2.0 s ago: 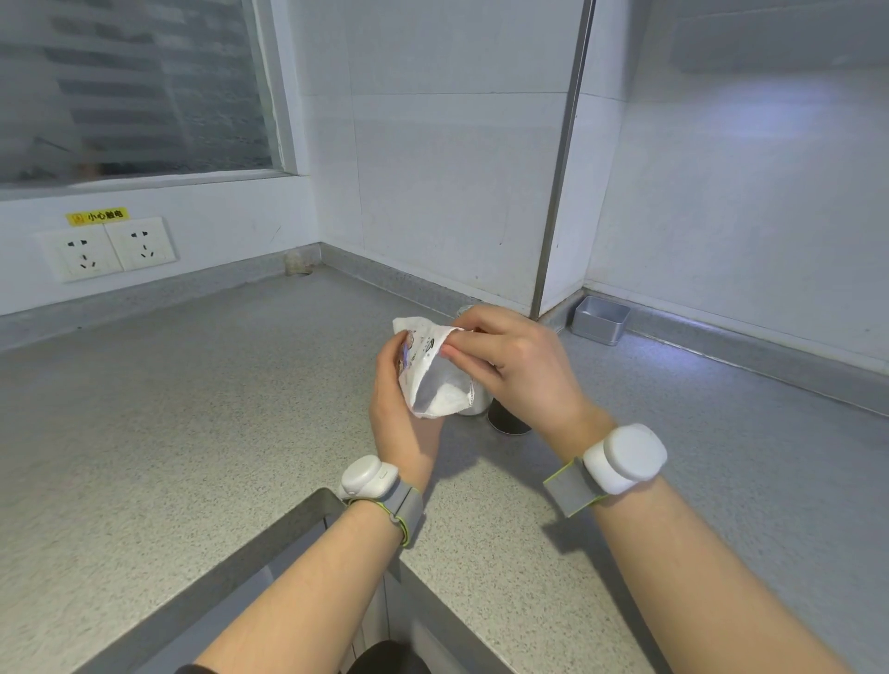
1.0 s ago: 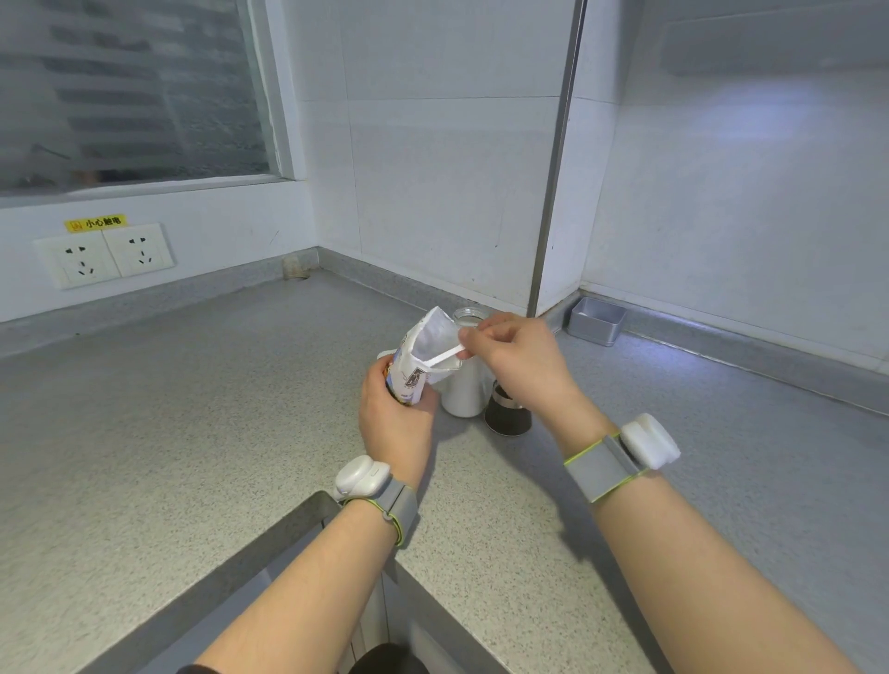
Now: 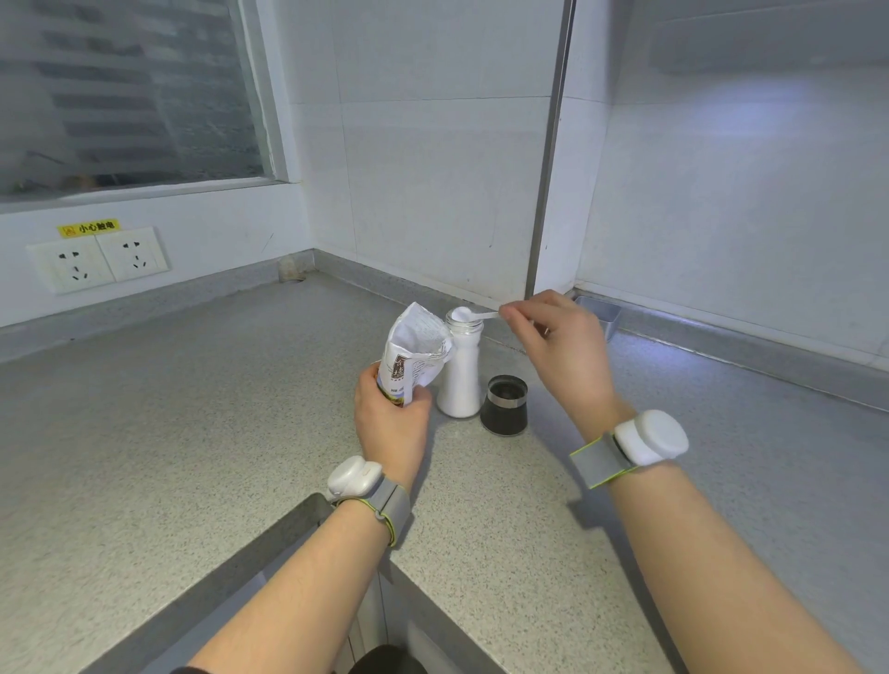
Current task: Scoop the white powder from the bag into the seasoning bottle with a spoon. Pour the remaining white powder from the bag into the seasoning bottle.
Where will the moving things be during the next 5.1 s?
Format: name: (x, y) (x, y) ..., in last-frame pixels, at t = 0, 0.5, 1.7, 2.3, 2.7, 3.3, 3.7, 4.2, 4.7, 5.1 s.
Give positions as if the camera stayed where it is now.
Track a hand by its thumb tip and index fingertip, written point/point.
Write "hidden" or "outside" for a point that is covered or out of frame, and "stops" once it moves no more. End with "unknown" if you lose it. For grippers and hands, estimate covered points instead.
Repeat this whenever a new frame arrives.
white printed powder bag: (413, 353) (407, 351) (460, 301) (464, 292) (436, 266) (420, 215) (431, 212) (444, 233) (428, 239) (427, 244)
small white plastic spoon: (478, 315) (477, 317) (603, 299) (586, 308) hidden hidden hidden hidden hidden hidden
left hand: (423, 391)/(398, 371) (418, 389)/(394, 370) (464, 343)/(454, 347) (458, 333)/(458, 326) (437, 306)/(438, 296) (425, 273)/(398, 221) (435, 280)/(391, 208) (427, 275)/(415, 218) (385, 209)/(412, 217) (373, 208)/(402, 208)
right hand: (508, 307)/(500, 312) (509, 324)/(502, 325) (619, 316)/(621, 328) (609, 307)/(612, 318) (558, 255)/(567, 287) (440, 207)/(457, 231) (466, 235)/(461, 236) (478, 184)/(464, 164) (457, 191)/(438, 191) (460, 196)/(444, 194)

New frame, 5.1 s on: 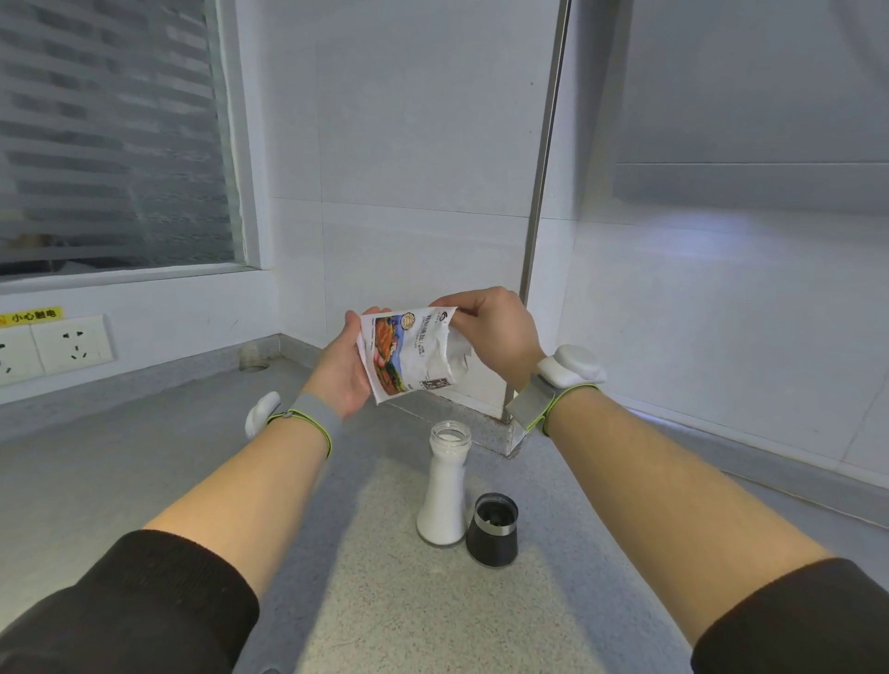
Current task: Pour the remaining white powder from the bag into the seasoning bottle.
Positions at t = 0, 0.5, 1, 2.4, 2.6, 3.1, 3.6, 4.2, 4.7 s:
white printed powder bag: (410, 352) (418, 328) (399, 318) (443, 359) (454, 356) (458, 350) stops
left hand: (353, 312)/(384, 312) (370, 335)/(393, 335) (361, 333)/(370, 328) (395, 315)/(417, 325) (406, 307)/(426, 323) (414, 292)/(430, 314) (422, 289)/(432, 311) (418, 312)/(440, 321) (420, 325)/(443, 330)
right hand: (447, 309)/(430, 306) (466, 290)/(453, 278) (447, 349)/(440, 342) (488, 394)/(460, 373) (498, 402)/(471, 375) (493, 409)/(469, 373) (493, 411)/(473, 374) (487, 406)/(474, 361) (486, 406)/(475, 365)

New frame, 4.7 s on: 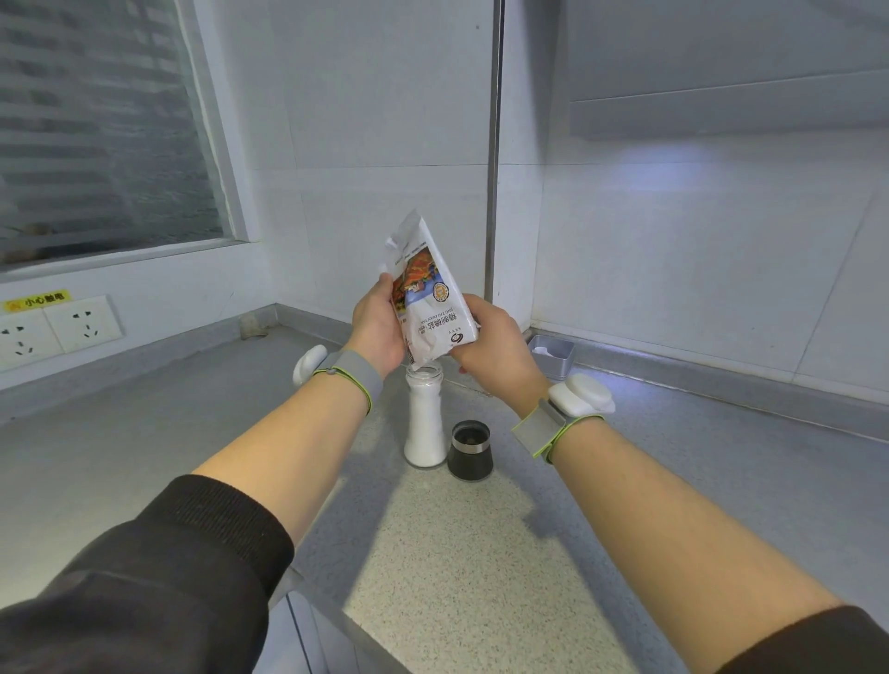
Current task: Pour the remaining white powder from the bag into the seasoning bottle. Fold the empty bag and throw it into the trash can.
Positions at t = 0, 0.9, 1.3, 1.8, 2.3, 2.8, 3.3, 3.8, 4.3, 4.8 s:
white printed powder bag: (428, 290) (433, 282) (430, 285) (431, 293) (441, 300) (435, 304) (449, 282) (631, 457) outside outside
left hand: (390, 275)/(415, 280) (414, 321)/(428, 318) (409, 309)/(417, 313) (399, 300)/(399, 298) (407, 298)/(402, 308) (401, 301)/(401, 314) (416, 283)/(418, 307) (601, 470)/(555, 493) outside outside
right hand: (452, 342)/(440, 306) (456, 341)/(450, 299) (450, 340)/(445, 303) (436, 323)/(446, 258) (472, 282)/(487, 315) (459, 298)/(462, 311) (476, 296)/(477, 317) (658, 490)/(652, 478) outside outside

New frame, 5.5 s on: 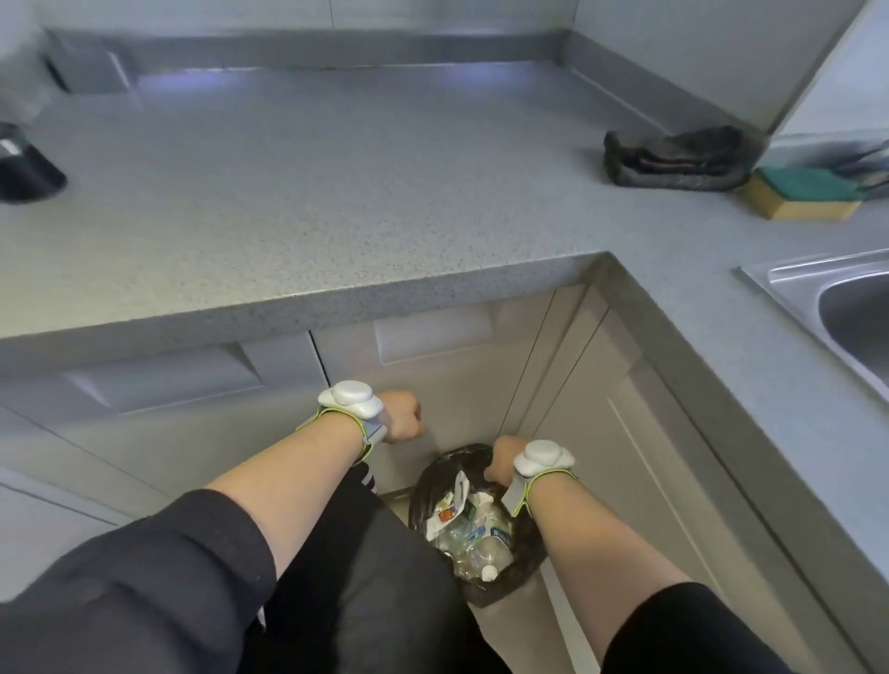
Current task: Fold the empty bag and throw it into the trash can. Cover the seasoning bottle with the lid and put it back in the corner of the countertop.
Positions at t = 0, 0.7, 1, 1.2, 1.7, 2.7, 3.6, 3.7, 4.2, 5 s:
black grinder lid with metal rim: (24, 165) (24, 165) (24, 165) (24, 165) (21, 167) outside outside outside outside outside
left hand: (417, 425)/(411, 432) (283, 310)/(277, 335) (95, 195)/(117, 208) outside/(4, 136) outside outside outside outside outside outside
right hand: (487, 468)/(501, 471) (364, 319)/(395, 345) (214, 203)/(232, 231) (139, 148)/(160, 168) outside/(29, 129) outside outside outside outside outside

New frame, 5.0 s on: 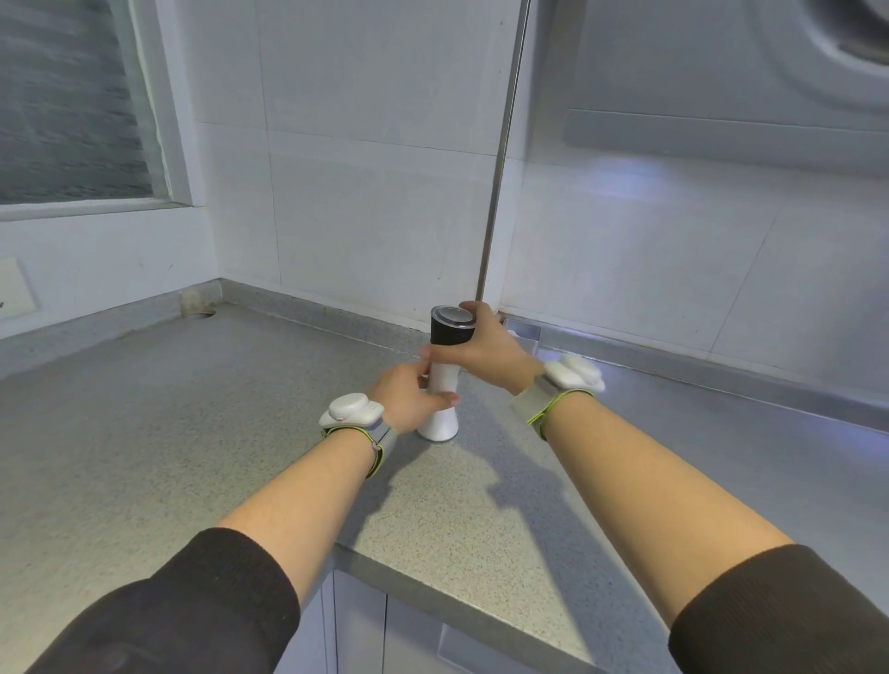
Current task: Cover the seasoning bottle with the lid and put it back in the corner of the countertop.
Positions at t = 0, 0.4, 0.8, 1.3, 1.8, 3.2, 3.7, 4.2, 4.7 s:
glass seasoning bottle: (442, 392) (440, 394) (440, 393) (441, 392) (444, 394) (567, 375) (590, 370) (585, 378) (588, 384)
black grinder lid with metal rim: (451, 329) (452, 329) (450, 330) (450, 331) (452, 334) (602, 294) (625, 292) (618, 301) (617, 308)
left hand: (459, 395)/(442, 374) (458, 396)/(443, 376) (457, 396)/(442, 375) (458, 398)/(441, 378) (462, 395)/(448, 378) (586, 373)/(582, 366) (610, 366)/(602, 363) (605, 374)/(593, 372) (609, 383)/(597, 375)
right hand: (423, 350)/(459, 313) (434, 350)/(447, 332) (432, 352)/(450, 323) (433, 357)/(456, 320) (435, 362)/(458, 330) (561, 308)/(547, 312) (574, 308)/(564, 315) (568, 318)/(556, 321) (570, 321)/(564, 325)

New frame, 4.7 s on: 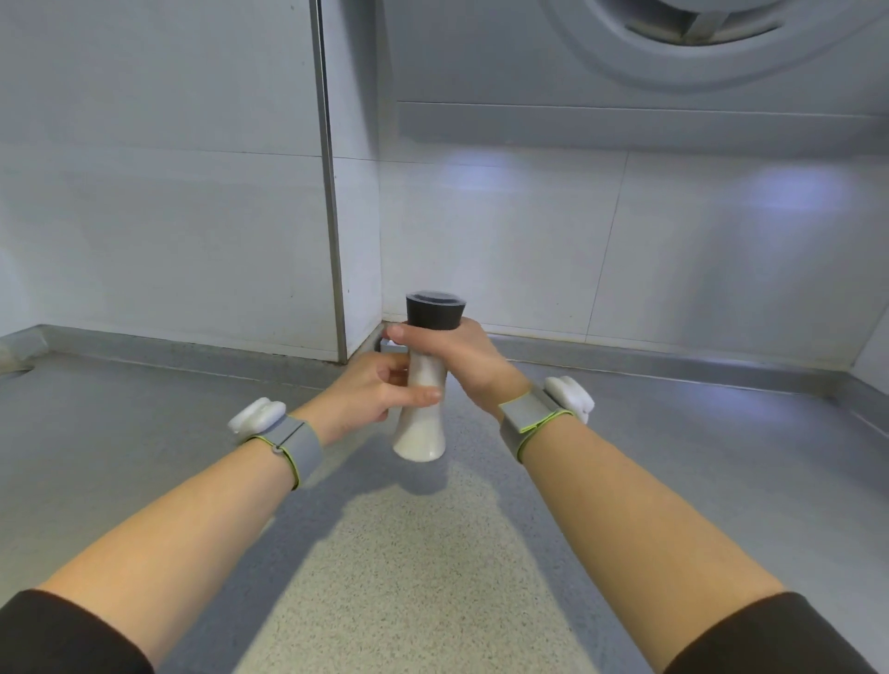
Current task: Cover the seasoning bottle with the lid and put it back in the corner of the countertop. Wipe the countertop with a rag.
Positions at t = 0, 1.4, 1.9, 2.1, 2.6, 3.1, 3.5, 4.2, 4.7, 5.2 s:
glass seasoning bottle: (424, 397) (445, 382) (449, 357) (444, 340) (439, 333) stops
black grinder lid with metal rim: (435, 313) (476, 306) (453, 295) (448, 286) stops
dark brown rag: hidden hidden hidden hidden hidden hidden outside outside outside (833, 448)
left hand: (443, 394)/(438, 385) (468, 382)/(465, 362) (469, 345)/(460, 335) (463, 332)/(451, 325) (454, 327)/(442, 320) (449, 340)/(436, 346) (559, 387)/(553, 414) outside outside (721, 355)/(721, 353)
right hand: (389, 332)/(395, 336) (434, 327)/(444, 325) (440, 317)/(457, 298) (438, 309)/(449, 293) (435, 305)/(443, 292) (478, 321)/(477, 319) (624, 383)/(608, 407) outside outside (774, 408)/(757, 422)

